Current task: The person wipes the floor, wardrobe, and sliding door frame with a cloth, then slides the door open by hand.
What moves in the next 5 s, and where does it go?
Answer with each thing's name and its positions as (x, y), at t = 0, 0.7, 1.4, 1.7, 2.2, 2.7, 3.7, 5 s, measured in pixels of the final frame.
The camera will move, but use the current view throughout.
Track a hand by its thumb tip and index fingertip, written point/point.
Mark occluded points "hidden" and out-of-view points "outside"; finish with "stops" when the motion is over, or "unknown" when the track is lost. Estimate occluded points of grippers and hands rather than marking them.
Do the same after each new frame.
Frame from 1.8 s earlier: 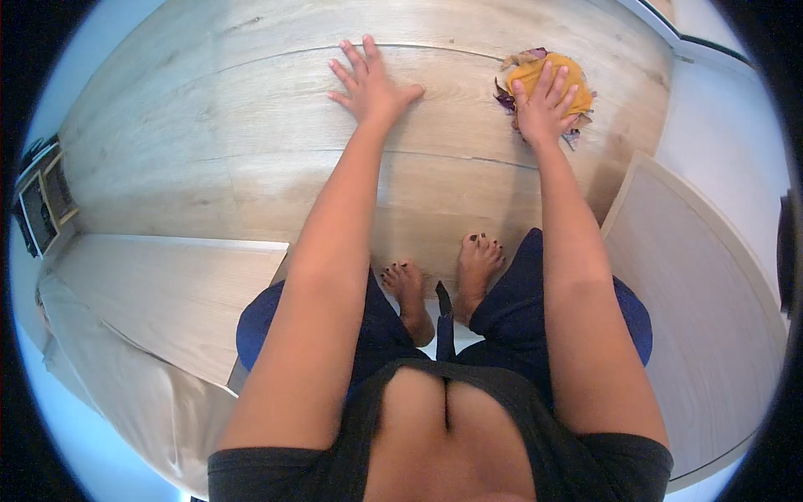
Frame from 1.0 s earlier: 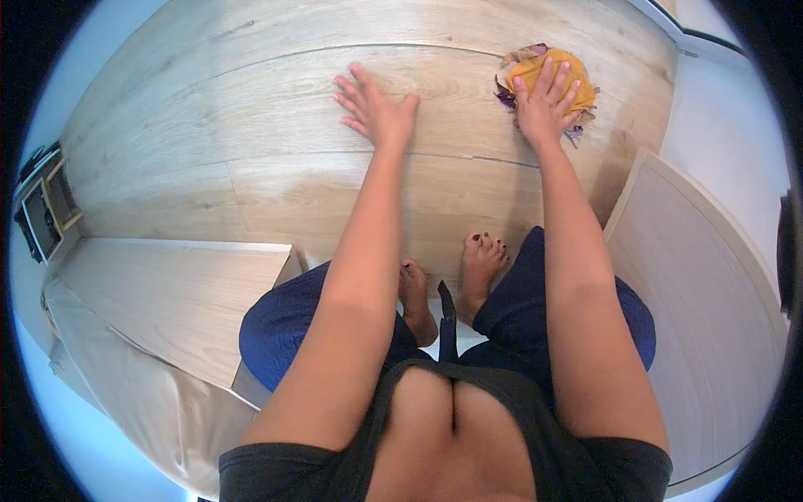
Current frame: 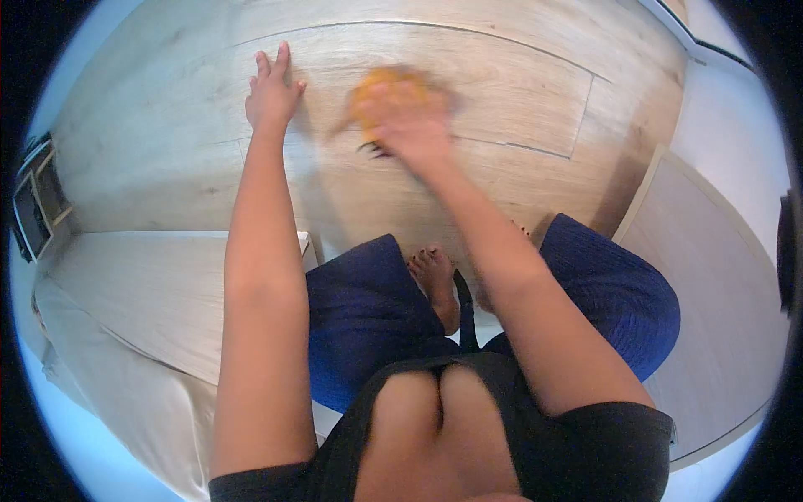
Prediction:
yellow multicolored cleaning cloth: (394, 108) (459, 183) (607, 211) (625, 103) (668, 101) (688, 58) (674, 35) (675, 45)
left hand: (300, 80)/(284, 43) (300, 88)/(284, 52) (441, 56)/(401, 6) unknown
right hand: (385, 130)/(375, 99) (435, 199)/(435, 172) (617, 200)/(619, 214) (617, 84)/(640, 89) (670, 80)/(682, 95) (702, 63)/(710, 70) (692, 43)/(700, 55) (690, 55)/(701, 60)

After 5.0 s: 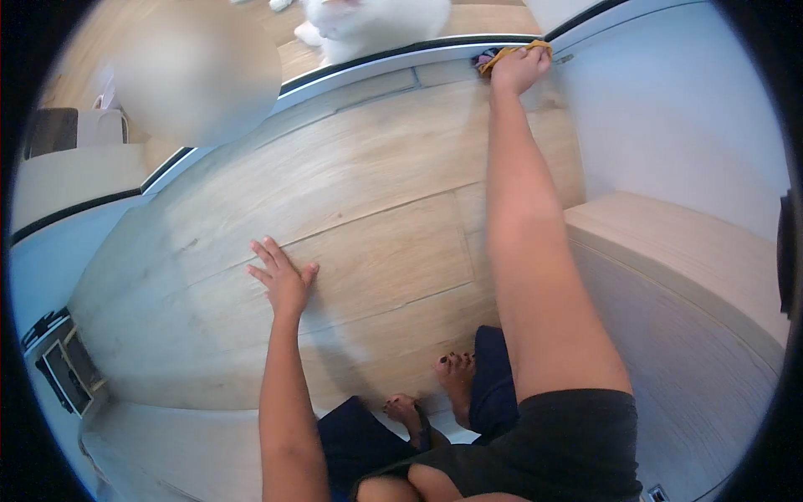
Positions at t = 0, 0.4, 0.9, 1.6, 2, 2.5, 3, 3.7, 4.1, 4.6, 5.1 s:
yellow multicolored cleaning cloth: (507, 58) (433, 66) (274, 113) (211, 140) (230, 126) (143, 194) (154, 188) (331, 85) (315, 100) (294, 109) (493, 91)
right hand: (526, 52)/(541, 44) (446, 44)/(465, 42) (284, 128)/(266, 103) (227, 147)/(205, 146) (241, 137)/(219, 133) (143, 209)/(132, 204) (146, 209)/(137, 200) (344, 96)/(324, 84) (308, 113)/(300, 108) (290, 118)/(284, 113) (499, 75)/(498, 64)

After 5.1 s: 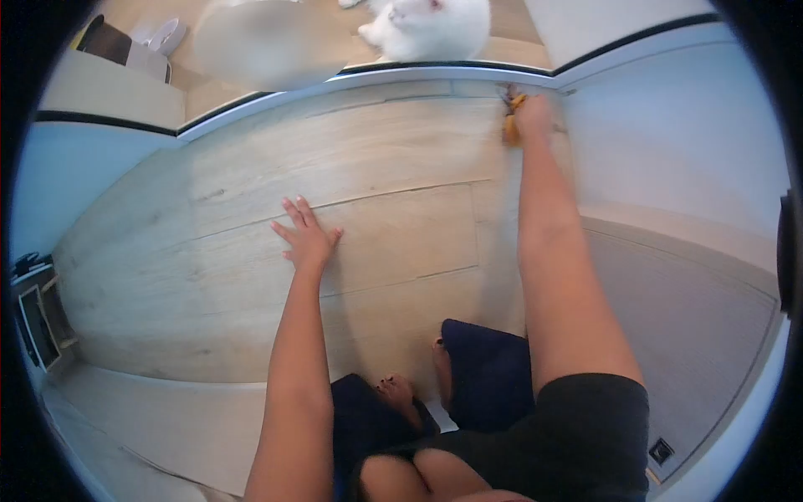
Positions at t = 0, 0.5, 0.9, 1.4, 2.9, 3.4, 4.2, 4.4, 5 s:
yellow multicolored cleaning cloth: (517, 115) (561, 149) hidden hidden hidden hidden hidden hidden hidden
left hand: (342, 232)/(300, 199) (509, 167)/(496, 168) unknown
right hand: (524, 103)/(524, 95) (603, 134)/(578, 106) unknown

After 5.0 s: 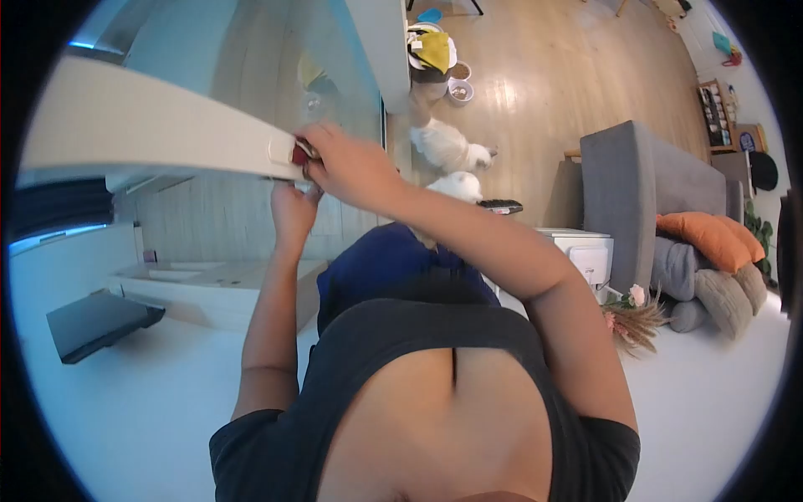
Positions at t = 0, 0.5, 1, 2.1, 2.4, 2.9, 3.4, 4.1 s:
yellow multicolored cleaning cloth: (310, 156) (311, 120) (312, 114) (287, 132) (288, 135) (297, 22) (337, 79) (321, 108)
white-framed sliding glass door: (238, 75) (256, 64) (265, 48) outside outside outside outside (179, 9)
left hand: (321, 181)/(304, 165) (329, 149)/(315, 151) (322, 136)/(308, 138) (239, 174)/(181, 215) (206, 206)/(119, 275) unknown
right hand: (307, 169)/(302, 139) (313, 118)/(304, 105) (314, 113)/(302, 99) (290, 124)/(263, 125) (300, 122)/(249, 145) (294, 11)/(205, 61) (343, 71)/(235, 120) (316, 112)/(201, 185)

